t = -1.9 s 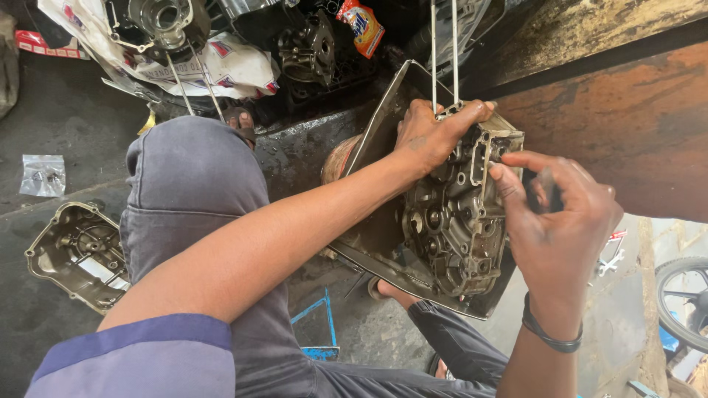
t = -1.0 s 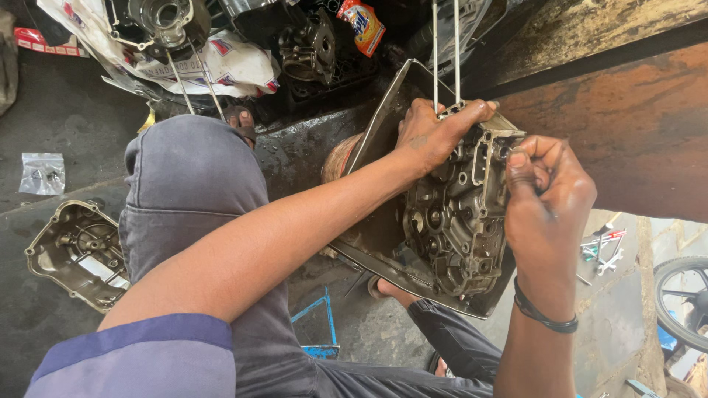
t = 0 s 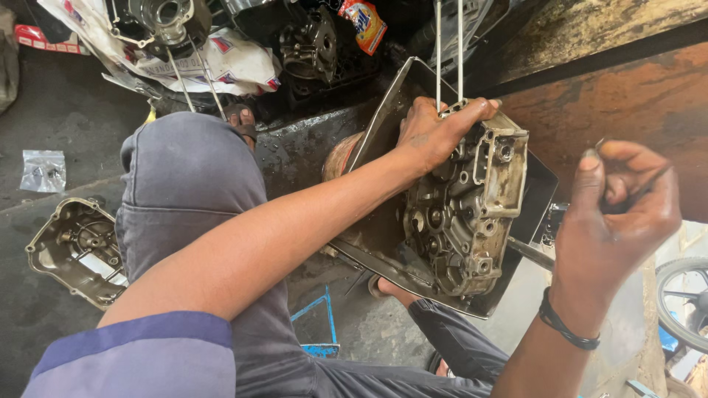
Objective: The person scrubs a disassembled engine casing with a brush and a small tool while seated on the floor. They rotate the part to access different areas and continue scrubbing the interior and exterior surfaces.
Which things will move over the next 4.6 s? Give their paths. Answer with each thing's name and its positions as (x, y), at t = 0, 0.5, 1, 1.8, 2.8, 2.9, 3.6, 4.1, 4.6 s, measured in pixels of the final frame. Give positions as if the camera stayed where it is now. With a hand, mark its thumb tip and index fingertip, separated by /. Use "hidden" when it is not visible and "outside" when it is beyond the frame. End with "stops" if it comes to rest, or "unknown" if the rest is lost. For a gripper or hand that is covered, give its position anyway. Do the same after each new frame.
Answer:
small flat metal scraper blade: (603, 149) (540, 173) (684, 174) (540, 176) (554, 187) (543, 166) (528, 164) (518, 163) (514, 172)
left hand: (490, 108)/(438, 118) (489, 105)/(438, 119) (488, 109)/(439, 118) (489, 114)/(462, 135) (488, 121)/(443, 132) (494, 116)/(454, 130) (491, 121)/(439, 128) (491, 126)/(437, 134) (487, 123)/(447, 135)
right hand: (583, 162)/(602, 153) (513, 156)/(525, 154) (617, 143)/(631, 133) (528, 185)/(541, 171) (532, 175)/(542, 163) (553, 173)/(549, 164) (553, 155)/(529, 146) (565, 153)/(538, 146) (529, 173)/(539, 171)

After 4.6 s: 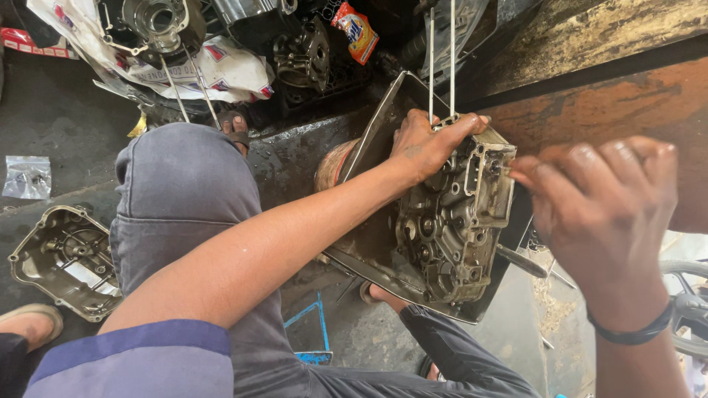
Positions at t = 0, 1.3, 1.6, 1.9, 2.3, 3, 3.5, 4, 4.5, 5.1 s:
small flat metal scraper blade: (507, 169) (498, 171) (497, 173) (502, 180) (508, 170) (508, 174) (501, 168) (510, 225) (515, 215) (507, 230)
left hand: (478, 121)/(440, 133) (478, 118)/(446, 131) (480, 123)/(426, 128) (478, 119)/(434, 129) (476, 119)/(428, 126) (478, 119)/(428, 128) (476, 120)/(435, 130) (477, 118)/(431, 124) (466, 123)/(460, 130) (462, 124)/(462, 131)
right hand: (521, 170)/(530, 167) (504, 187)/(508, 178) (501, 189)/(508, 178) (507, 187)/(513, 178) (539, 177)/(522, 176) (545, 186)/(524, 179) (528, 176)/(513, 169) (510, 226)/(518, 218) (521, 210)/(524, 202) (532, 228)/(511, 229)

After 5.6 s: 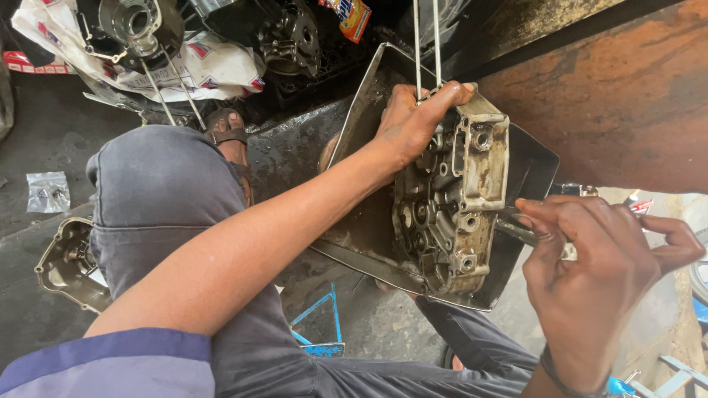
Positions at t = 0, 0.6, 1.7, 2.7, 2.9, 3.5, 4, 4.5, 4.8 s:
silver crankcase half with two long studs and bearings: (450, 199) (448, 203) (451, 200) (448, 197) (447, 196) (504, 221) (602, 231) (596, 147) hidden
small flat metal scraper blade: (511, 210) (504, 213) (500, 246) (477, 291) (468, 293) hidden hidden hidden hidden
left hand: (457, 88)/(462, 105) (455, 86)/(459, 101) (452, 89)/(468, 95) (448, 89)/(465, 90) (450, 95)/(424, 90) (577, 166)/(464, 98) outside/(638, 59) (677, 124)/outside (405, 333)/(497, 110)
right hand: (546, 224)/(527, 228) (522, 207)/(520, 219) (510, 242)/(506, 237) (483, 292)/(486, 297) (472, 295)/(475, 300) (518, 303)/(506, 282) (592, 296)/(591, 251) (542, 193)/(538, 160) (567, 191)/(532, 188)

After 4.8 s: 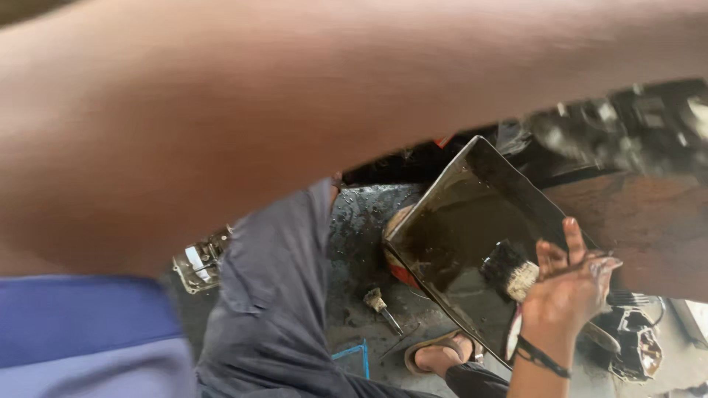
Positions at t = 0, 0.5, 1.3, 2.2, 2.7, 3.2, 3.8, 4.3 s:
silver crankcase half with two long studs and bearings: (625, 130) (128, 84) (245, 230) (266, 217) stops
hollow crankcase half with two long studs and round bore: (313, 87) (313, 87) (313, 87) (313, 87) (313, 69) outside (583, 273) (571, 281)
left hand: (521, 208)/(591, 85) (242, 87)/(232, 30) (275, 175)/(257, 173) (335, 150)/(305, 141) (309, 111)/(294, 114) (261, 39)/(269, 45) (450, 298)/(441, 311) (571, 295)/(533, 286)
right hand: (623, 266)/(590, 259) (632, 302)/(610, 299) (588, 286)/(572, 294) (574, 283)/(559, 290) (575, 287)/(559, 294) (604, 294)/(579, 294) (674, 341)/(641, 328) (579, 320)/(570, 320)

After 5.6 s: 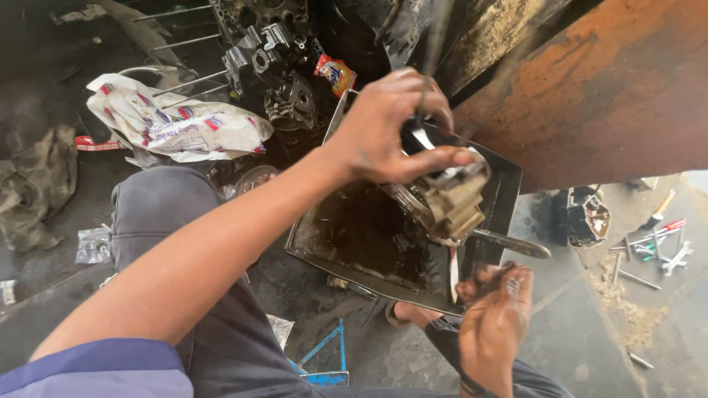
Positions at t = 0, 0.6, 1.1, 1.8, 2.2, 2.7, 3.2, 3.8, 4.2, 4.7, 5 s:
hollow crankcase half with two long studs and round bore: (442, 188) (463, 201) (488, 208) (487, 214) (480, 210) (472, 208) (470, 205) (459, 193) (461, 196) (457, 194) (452, 191)
small flat metal scraper blade: (498, 276) hidden hidden hidden (555, 207) (565, 241) (555, 236) (526, 220) (533, 230) stops
left hand: (459, 161)/(435, 128) (529, 208)/(503, 178) (534, 214)/(522, 192) (525, 194)/(503, 183) (519, 172)/(495, 167) (517, 166)/(492, 161) (515, 161)/(483, 162) (496, 129)/(482, 131) (503, 137)/(483, 142) (499, 131)/(482, 137) (495, 129)/(480, 135)
right hand: (519, 270)/(508, 268) (552, 212)/(566, 208) (548, 233)/(556, 231) (545, 226)/(556, 229) (545, 220)/(553, 230) (543, 208)/(552, 222) (541, 207)/(552, 215) (521, 199)/(524, 215) (514, 201)/(521, 217) (511, 196)/(515, 213) (511, 196)/(520, 209)

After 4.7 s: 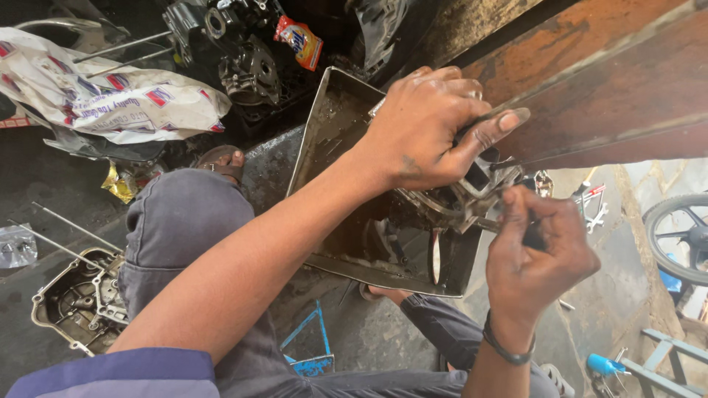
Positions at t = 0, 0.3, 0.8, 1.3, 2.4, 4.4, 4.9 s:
hollow crankcase half with two long studs and round bore: (457, 188) (451, 185) (443, 173) (443, 161) (439, 163) (437, 162) (420, 162)
small flat metal scraper blade: (527, 223) (526, 220) (549, 219) (645, 188) (443, 280) (420, 276) (420, 276)
left hand: (511, 129)/(485, 130) (508, 127)/(483, 128) (480, 91)/(431, 112) (470, 74)/(420, 100) (462, 73)/(416, 99) (424, 94)/(421, 98) (441, 114)/(434, 117)
right hand: (510, 190)/(513, 206) (510, 189)/(517, 201) (543, 226)/(570, 208) (661, 188)/(638, 179) (460, 278)/(470, 266) (301, 395)/(291, 384) outside

